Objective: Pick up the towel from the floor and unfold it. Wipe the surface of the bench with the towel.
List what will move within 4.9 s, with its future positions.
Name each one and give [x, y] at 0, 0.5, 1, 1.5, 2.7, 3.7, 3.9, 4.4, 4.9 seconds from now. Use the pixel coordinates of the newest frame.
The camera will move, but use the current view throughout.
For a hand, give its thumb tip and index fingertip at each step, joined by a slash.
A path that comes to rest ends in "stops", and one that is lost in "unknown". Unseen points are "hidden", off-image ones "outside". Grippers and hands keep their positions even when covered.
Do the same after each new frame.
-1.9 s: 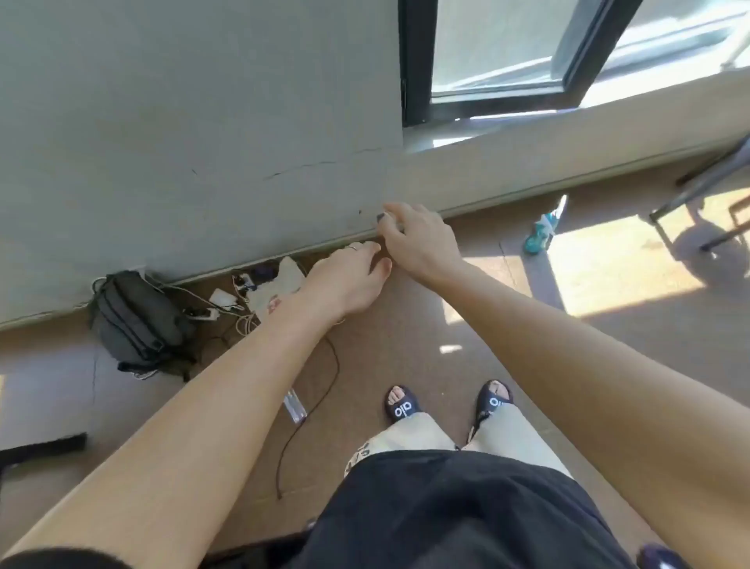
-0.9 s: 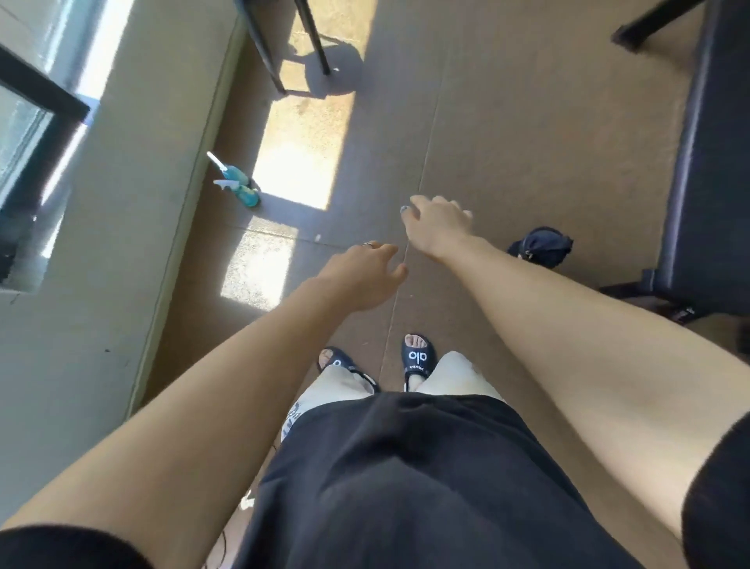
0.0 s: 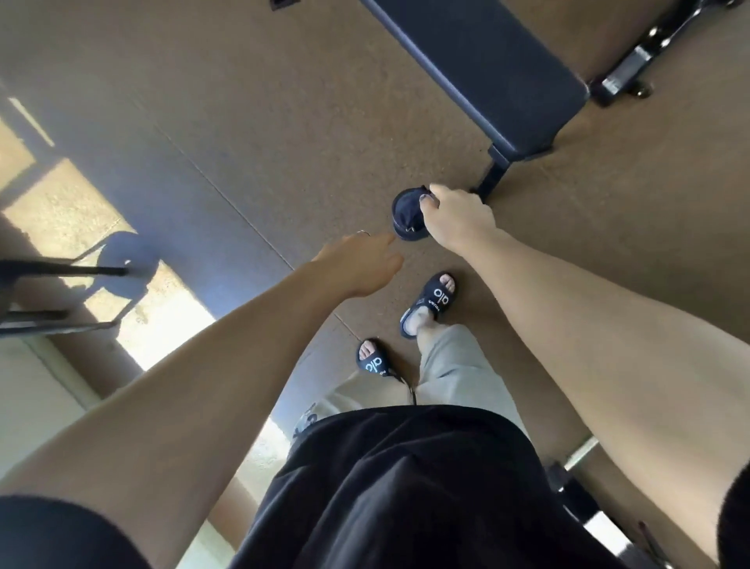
dark towel with yellow patch: [409, 211] [409, 211] [410, 227] [413, 207] [519, 93] [533, 120] [530, 122] [552, 88] [553, 81]
left hand: [396, 252]/[388, 240] [413, 188]/[405, 195] [409, 220]/[402, 200] [414, 197]/[414, 186] [492, 70]/[499, 69] [484, 77]/[484, 76] stops
right hand: [431, 193]/[433, 192] [431, 179]/[433, 167] [415, 213]/[407, 200] [417, 197]/[421, 192] [492, 115]/[495, 108] [489, 98]/[505, 88] [489, 97]/[504, 88] [513, 75]/[528, 62] [520, 76]/[531, 63]

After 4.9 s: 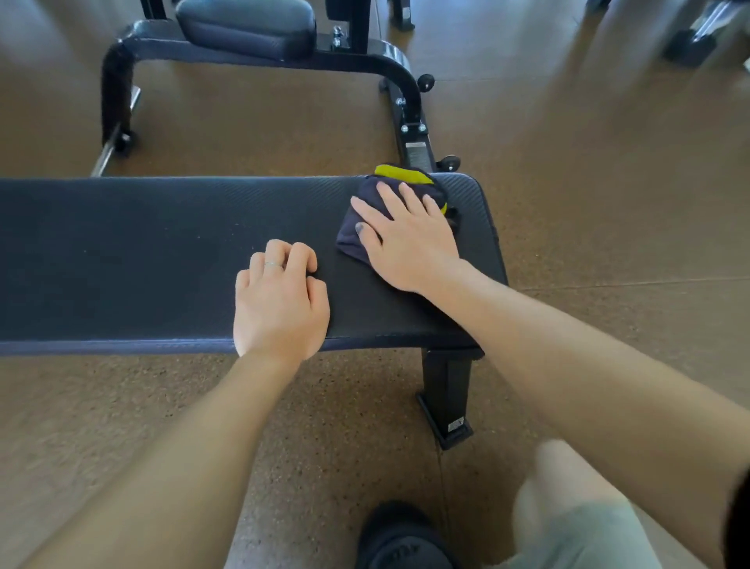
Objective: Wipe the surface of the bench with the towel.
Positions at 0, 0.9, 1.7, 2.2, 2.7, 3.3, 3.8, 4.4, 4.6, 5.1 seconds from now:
dark towel with yellow patch: [391, 209] [441, 190] [463, 250] [389, 198] [471, 245] [449, 235] [453, 236] [405, 263] [358, 279] [308, 286]
left hand: [305, 278]/[307, 276] [299, 281]/[306, 277] [307, 283]/[307, 278] [310, 282]/[310, 276] [308, 282]/[310, 275] [300, 285]/[305, 275] [308, 282]/[307, 276] [214, 280]/[233, 268] [218, 282]/[234, 267] [216, 287]/[232, 269]
right hand: [368, 229]/[361, 204] [421, 193]/[417, 174] [437, 275]/[440, 242] [361, 217]/[362, 190] [455, 268]/[461, 235] [423, 262]/[425, 228] [424, 246]/[428, 218] [374, 266]/[390, 236] [317, 287]/[340, 255] [270, 299]/[290, 266]

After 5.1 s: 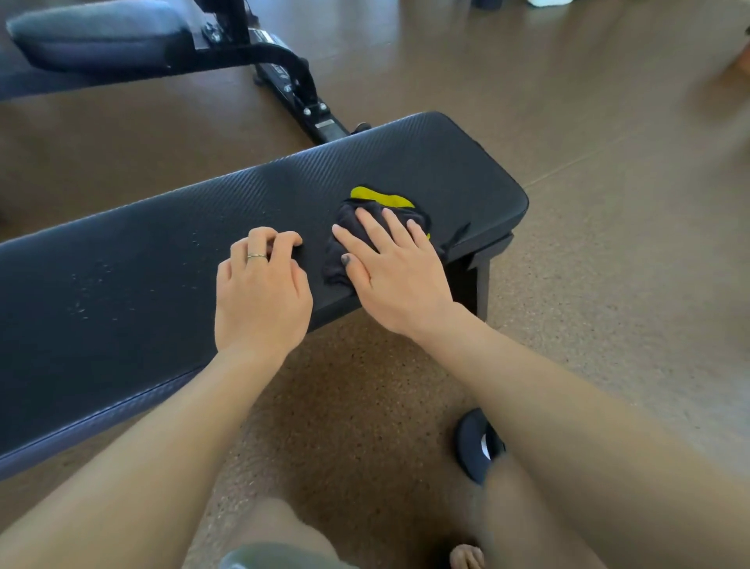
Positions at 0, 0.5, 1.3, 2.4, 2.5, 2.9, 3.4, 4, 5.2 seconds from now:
dark towel with yellow patch: [375, 229] [357, 196] [306, 173] [386, 138] [355, 171] [395, 146] [458, 172] [473, 167] [390, 195]
right hand: [351, 251]/[343, 223] [332, 213]/[322, 189] [288, 194]/[273, 176] [358, 155]/[358, 134] [333, 195]/[330, 175] [379, 160]/[373, 141] [437, 192]/[432, 169] [450, 185]/[448, 163] [368, 223]/[357, 193]

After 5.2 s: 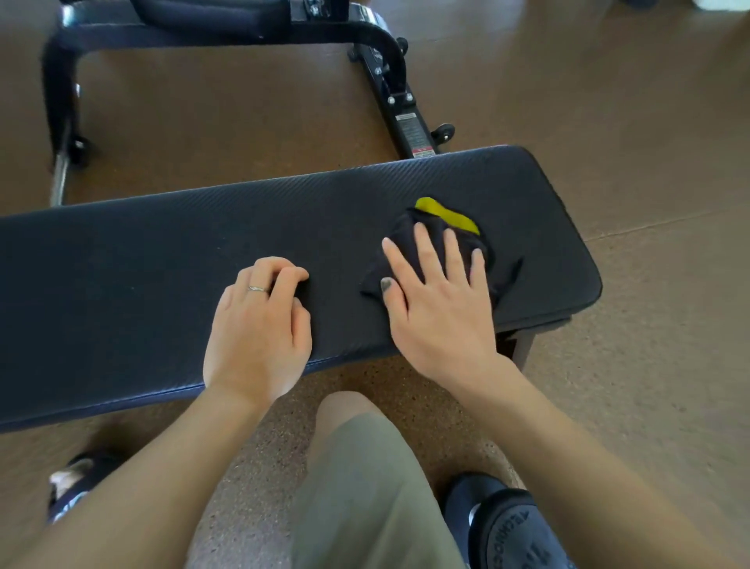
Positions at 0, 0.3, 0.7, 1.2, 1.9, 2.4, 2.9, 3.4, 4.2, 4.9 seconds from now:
dark towel with yellow patch: [431, 249] [443, 171] [294, 204] [479, 162] [487, 159] [540, 255] [552, 291] [453, 293] [373, 264] [369, 266]
left hand: [295, 298]/[298, 282] [290, 295]/[298, 281] [292, 299]/[296, 280] [290, 300]/[296, 282] [291, 300]/[298, 283] [292, 299]/[296, 280] [291, 298]/[295, 280] [292, 298]/[296, 281] [290, 301]/[296, 282] [175, 313]/[175, 285]
right hand: [396, 277]/[397, 235] [409, 180]/[412, 154] [277, 223]/[263, 209] [450, 139]/[459, 151] [466, 158]/[469, 145] [518, 268]/[522, 234] [504, 301]/[531, 280] [422, 320]/[428, 281] [357, 283]/[353, 249] [340, 264]/[359, 230]

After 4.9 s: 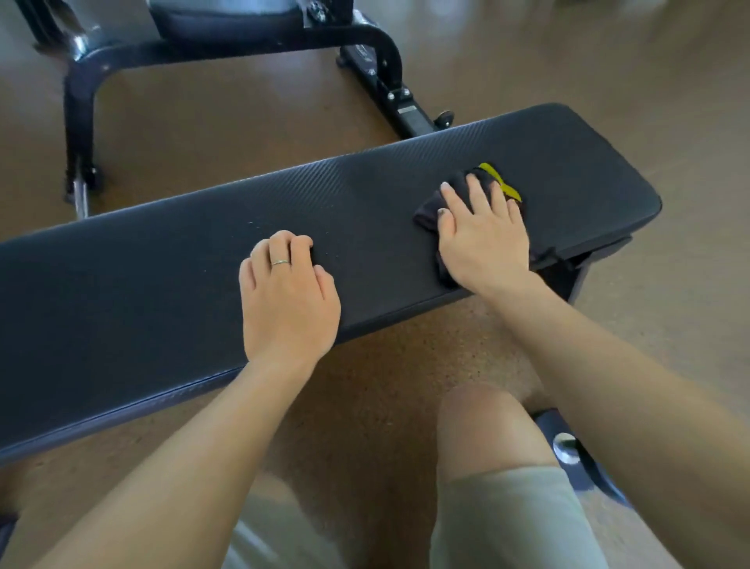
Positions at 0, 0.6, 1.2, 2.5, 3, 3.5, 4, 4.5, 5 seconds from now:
dark towel with yellow patch: [469, 209] [419, 210] [395, 195] [296, 192] [313, 266] [409, 269] [436, 236] [375, 210] [247, 231]
left hand: [314, 269]/[303, 248] [312, 270]/[302, 251] [243, 256]/[221, 227] [240, 256]/[221, 229] [237, 258]/[218, 228] [238, 259]/[219, 228] [236, 259]/[220, 227] [165, 275]/[148, 239] [161, 292]/[148, 257]
right hand: [448, 209]/[450, 182] [392, 209]/[398, 185] [360, 199]/[371, 173] [276, 176]/[278, 166] [269, 297]/[276, 265] [380, 278]/[383, 260] [412, 234]/[422, 216] [344, 210]/[354, 183] [221, 242]/[214, 216]

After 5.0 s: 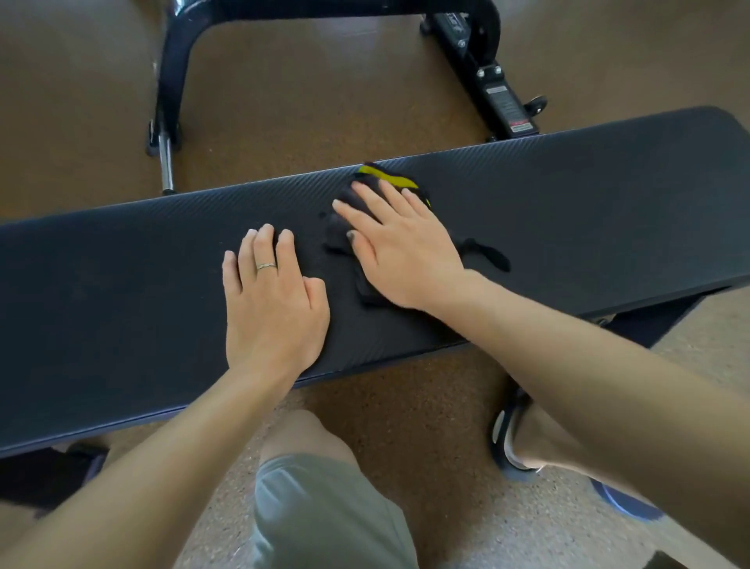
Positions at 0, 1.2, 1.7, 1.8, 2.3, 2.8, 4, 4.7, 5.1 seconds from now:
dark towel with yellow patch: [377, 221] [401, 180] [327, 183] [320, 188] [439, 213] [421, 235] [386, 267] [367, 232] [354, 278]
left hand: [297, 276]/[279, 237] [298, 276]/[279, 237] [301, 275]/[279, 238] [299, 275]/[277, 238] [302, 276]/[279, 237] [302, 278]/[280, 237] [291, 276]/[277, 231] [291, 283]/[278, 243] [223, 323]/[210, 292]
right hand: [355, 231]/[343, 200] [380, 162]/[381, 150] [301, 179]/[311, 179] [291, 178]/[295, 171] [414, 220]/[415, 187] [397, 246]/[398, 207] [364, 292]/[350, 252] [351, 246]/[328, 214] [338, 313]/[313, 278]

